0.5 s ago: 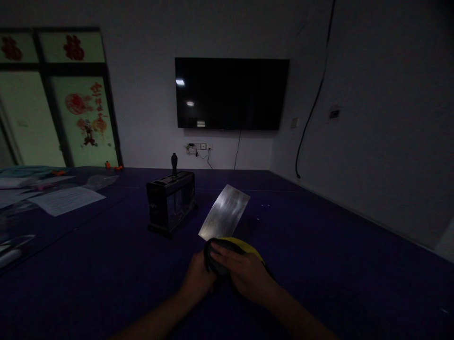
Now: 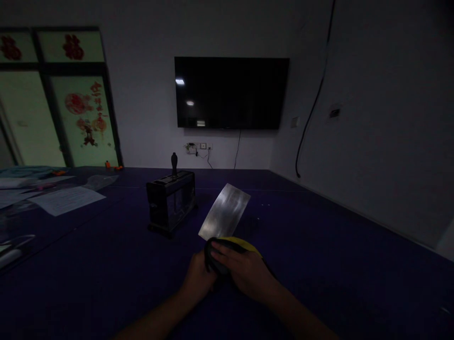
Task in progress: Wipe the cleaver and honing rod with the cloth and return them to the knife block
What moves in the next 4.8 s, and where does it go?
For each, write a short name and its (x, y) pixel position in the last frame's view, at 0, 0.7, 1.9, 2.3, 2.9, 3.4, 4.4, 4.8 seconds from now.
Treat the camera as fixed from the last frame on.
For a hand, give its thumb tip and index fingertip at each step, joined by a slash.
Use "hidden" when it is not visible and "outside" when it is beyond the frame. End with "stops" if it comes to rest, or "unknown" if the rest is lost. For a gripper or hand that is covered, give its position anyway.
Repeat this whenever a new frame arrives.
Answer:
steel cleaver: (223, 215) (226, 217) (231, 229) (234, 218) (238, 220) (235, 236) (245, 228) (248, 229)
yellow and gray cloth: (232, 250) (236, 238) (259, 232) (240, 236) (235, 244) (258, 236) (246, 235) (239, 247)
left hand: (224, 260)/(222, 265) (225, 263)/(223, 260) (225, 269)/(223, 267) (224, 266)/(224, 263) (221, 268)/(222, 267) (225, 272)/(221, 268) (225, 275)/(222, 267) (223, 273)/(222, 278)
right hand: (233, 267)/(210, 254) (244, 254)/(221, 239) (263, 235)/(248, 211) (242, 254)/(221, 235) (237, 262)/(213, 242) (258, 238)/(241, 215) (247, 250)/(227, 229) (234, 266)/(211, 246)

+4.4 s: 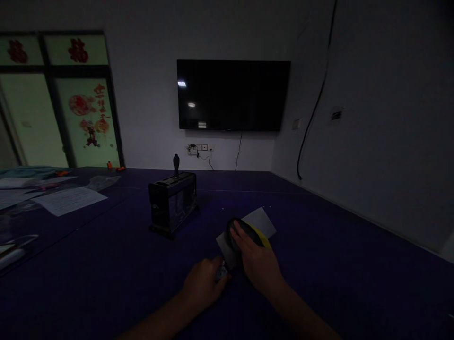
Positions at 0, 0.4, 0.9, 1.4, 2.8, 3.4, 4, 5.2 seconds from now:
steel cleaver: (247, 230) (249, 231) (251, 229) (239, 242) (235, 234) (231, 225) (223, 229) (231, 237)
yellow and gray cloth: (248, 237) (241, 249) (242, 242) (263, 242) (268, 254) (266, 255) (242, 248) (256, 246)
left hand: (227, 277)/(224, 269) (224, 275)/(224, 280) (226, 276)/(224, 273) (228, 277)/(225, 269) (226, 270)/(222, 270) (227, 259)/(222, 267) (220, 257)/(216, 263) (218, 266)/(213, 274)
right hand: (249, 252)/(229, 231) (236, 268)/(213, 248) (243, 258)/(221, 238) (263, 237)/(248, 216) (275, 230)/(267, 213) (274, 232)/(265, 213) (241, 266)/(217, 251) (260, 242)/(243, 221)

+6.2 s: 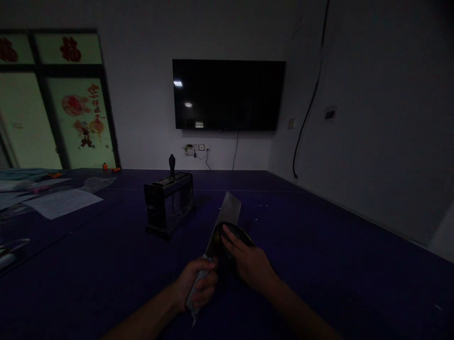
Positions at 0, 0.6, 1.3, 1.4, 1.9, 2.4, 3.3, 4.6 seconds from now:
steel cleaver: (223, 223) (213, 221) (211, 220) (211, 220) (213, 221) (222, 225) (240, 213) (183, 146)
yellow and gray cloth: (237, 243) (234, 244) (234, 244) (234, 244) (234, 259) (238, 284) (246, 274) (250, 280)
left hand: (212, 265)/(209, 271) (207, 257)/(203, 263) (204, 253)/(199, 261) (204, 253)/(200, 261) (203, 254)/(198, 262) (212, 260)/(215, 269) (220, 253)/(219, 252) (169, 117)/(162, 120)
right hand: (240, 257)/(218, 239) (241, 257)/(220, 238) (241, 258)/(219, 239) (240, 258)/(219, 239) (235, 255)/(221, 234) (234, 244)/(234, 234) (246, 233)/(244, 226) (242, 242)/(238, 238)

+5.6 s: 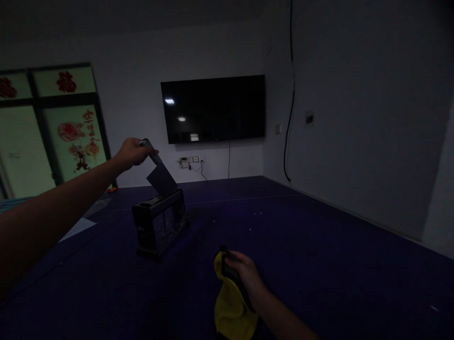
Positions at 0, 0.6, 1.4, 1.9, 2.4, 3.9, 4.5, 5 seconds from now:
steel cleaver: (160, 177) (166, 180) (174, 182) stops
yellow and gray cloth: (233, 299) (236, 301) (237, 295) (236, 297) (235, 297) (232, 295) (229, 294) (226, 294)
black-handled honing rod: (159, 185) (159, 185) (159, 185) (159, 185) (162, 184) (151, 148) (222, 250) (233, 241)
left hand: (157, 152)/(148, 155) (171, 154)/(164, 156) (182, 180)/(179, 179) (182, 183)/(178, 179) (172, 175)/(155, 173) (151, 134)/(139, 134) (217, 313)/(222, 314) (210, 287)/(214, 281)
right hand: (224, 260)/(223, 255) (227, 259)/(225, 254) (227, 257)/(225, 253) (226, 257)/(225, 253) (225, 258)/(224, 254) (226, 250)/(221, 257) unknown

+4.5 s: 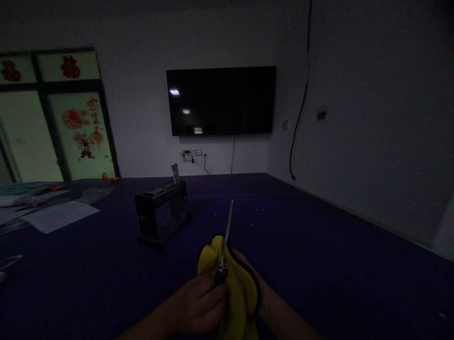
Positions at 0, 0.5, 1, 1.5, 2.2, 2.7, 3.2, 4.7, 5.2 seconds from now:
yellow and gray cloth: (232, 288) (229, 288) (218, 297) stops
black-handled honing rod: (226, 244) (236, 235) (220, 240) (221, 242) (226, 245) stops
left hand: (219, 306)/(224, 308) (213, 279)/(217, 274) (213, 280)/(217, 289) (213, 281)/(212, 296) (214, 284)/(213, 295) stops

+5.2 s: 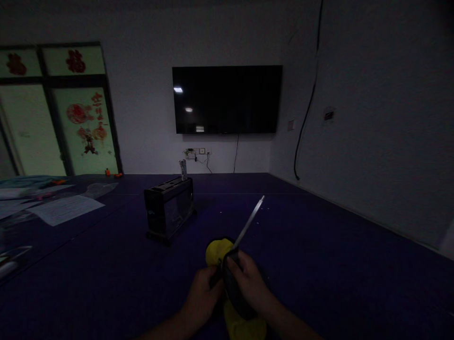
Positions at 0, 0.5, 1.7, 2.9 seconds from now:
yellow and gray cloth: (236, 290) (237, 289) (241, 283) (242, 283)
right hand: (226, 256)/(222, 260) (229, 252)/(225, 258) (242, 239)/(236, 243) (245, 253)/(237, 271)

